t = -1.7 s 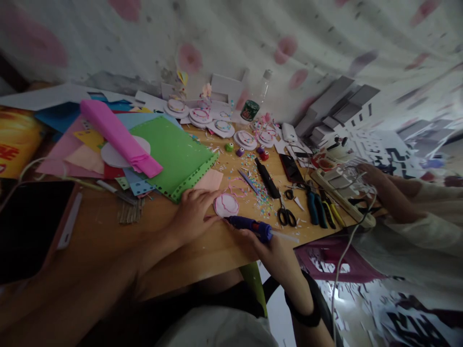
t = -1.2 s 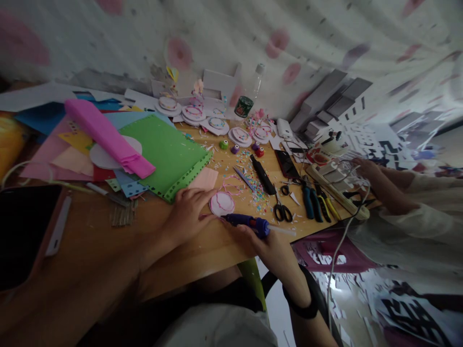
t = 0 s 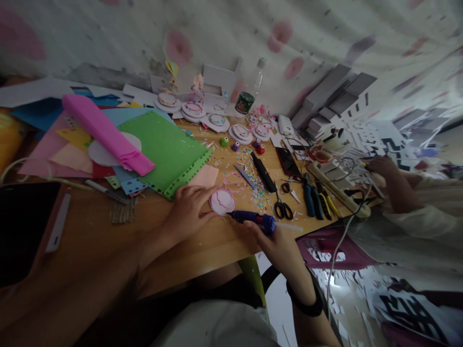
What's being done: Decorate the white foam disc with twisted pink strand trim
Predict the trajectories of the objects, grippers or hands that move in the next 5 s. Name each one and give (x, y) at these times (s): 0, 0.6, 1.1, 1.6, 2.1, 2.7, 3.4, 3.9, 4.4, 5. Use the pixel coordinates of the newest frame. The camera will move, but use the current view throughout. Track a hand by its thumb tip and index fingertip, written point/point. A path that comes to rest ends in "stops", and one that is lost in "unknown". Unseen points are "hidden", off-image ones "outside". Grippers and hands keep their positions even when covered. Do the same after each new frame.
blue hot glue gun: (258, 220) (258, 222) (279, 214) (296, 177) (296, 181) stops
twisted pink strand: hidden hidden hidden hidden (212, 214) (216, 220) (222, 211) stops
left hand: (215, 210)/(219, 188) (214, 210)/(218, 189) (213, 209)/(217, 190) (212, 209)/(214, 188) (197, 208)/(195, 210) (208, 212)/(205, 217) (206, 203)/(210, 204) (206, 206)/(212, 202) (203, 207)/(213, 204) (199, 214)/(214, 206)
right hand: (246, 220)/(242, 222) (247, 221)/(247, 226) (273, 211)/(266, 227) (288, 173)/(285, 183) (306, 212)/(312, 214) (228, 225)/(222, 228) (239, 215)/(232, 217) (234, 216)/(226, 217) (230, 217)/(223, 220) (231, 213)/(224, 217)

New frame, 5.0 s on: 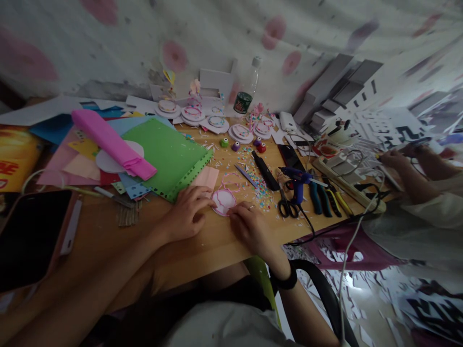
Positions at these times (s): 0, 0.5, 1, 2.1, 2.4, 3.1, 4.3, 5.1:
left hand: (201, 215)/(216, 207) (202, 215)/(216, 206) (203, 216)/(216, 207) (212, 212)/(207, 213) (210, 222)/(197, 219) (211, 214)/(213, 185) (217, 213)/(214, 185) (217, 211)/(215, 186)
right hand: (232, 213)/(226, 217) (233, 213)/(227, 217) (234, 213)/(227, 217) (234, 214)/(234, 210) (234, 213)/(235, 210) (231, 213)/(226, 213) (229, 214)/(221, 214) (230, 214)/(220, 215)

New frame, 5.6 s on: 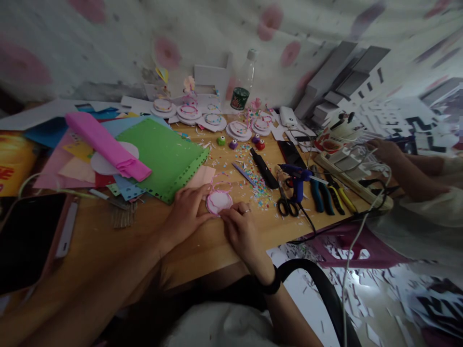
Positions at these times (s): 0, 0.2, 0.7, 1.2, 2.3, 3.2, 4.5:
left hand: (215, 211)/(211, 186) (215, 212)/(211, 186) (210, 207)/(208, 181) (208, 205)/(208, 182) (208, 207)/(210, 183) (208, 207)/(211, 184) (205, 203)/(202, 209)
right hand: (226, 214)/(217, 215) (231, 214)/(225, 215) (240, 212)/(239, 212) (239, 214)/(238, 211) (218, 214)/(240, 187) (218, 215)/(238, 188) (221, 212)/(240, 188)

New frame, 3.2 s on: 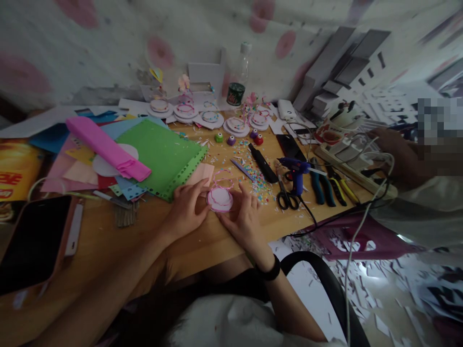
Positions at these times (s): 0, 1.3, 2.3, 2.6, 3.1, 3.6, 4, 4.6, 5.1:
left hand: (208, 203)/(209, 180) (204, 200)/(202, 206) (212, 204)/(211, 203) (211, 206)/(210, 200) (215, 213)/(219, 207) (216, 213)/(217, 197) (222, 213)/(215, 180) (222, 215)/(214, 181) (197, 192)/(199, 200)
right hand: (218, 211)/(236, 184) (221, 208)/(238, 183) (232, 212)/(232, 199) (231, 211)/(232, 205) (233, 210)/(229, 212) (228, 215)/(226, 212) (225, 220)/(220, 214) (243, 211)/(245, 210) (234, 215)/(229, 218)

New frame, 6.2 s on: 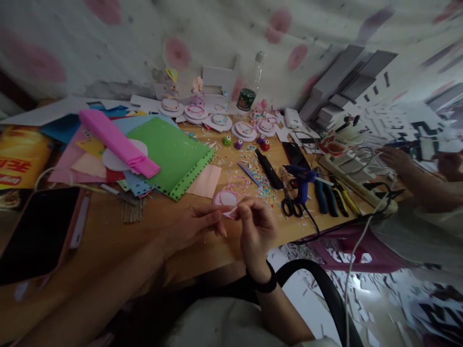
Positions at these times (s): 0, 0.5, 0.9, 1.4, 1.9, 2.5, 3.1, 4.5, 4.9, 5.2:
left hand: (220, 213)/(230, 214) (222, 215)/(222, 211) (223, 216)/(217, 218) (213, 209)/(213, 216) (214, 211)/(210, 217) (219, 215)/(221, 216) (217, 212)/(220, 208) (218, 217)/(217, 192) (216, 213)/(213, 206) (216, 212)/(213, 209)
right hand: (246, 201)/(241, 210) (217, 217)/(221, 217) (217, 215)/(222, 222) (242, 229)/(244, 230) (235, 217)/(238, 219) (235, 216)/(234, 220) (236, 210)/(235, 216) (230, 213)/(234, 215) (222, 215)/(242, 193) (222, 215)/(242, 194)

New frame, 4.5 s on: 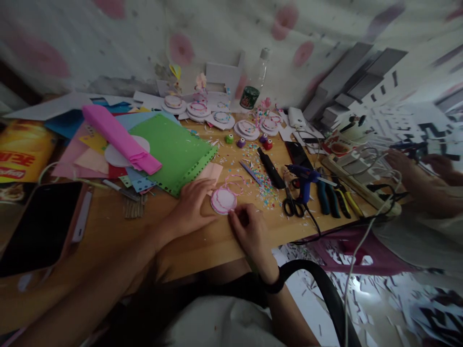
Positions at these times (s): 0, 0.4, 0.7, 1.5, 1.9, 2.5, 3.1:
left hand: (218, 215)/(218, 190) (216, 211)/(213, 204) (216, 210)/(213, 206) (215, 210)/(212, 207) (215, 207)/(215, 208) (216, 205)/(215, 206) (219, 207)/(216, 203)
right hand: (231, 211)/(234, 213) (222, 213)/(243, 192) stops

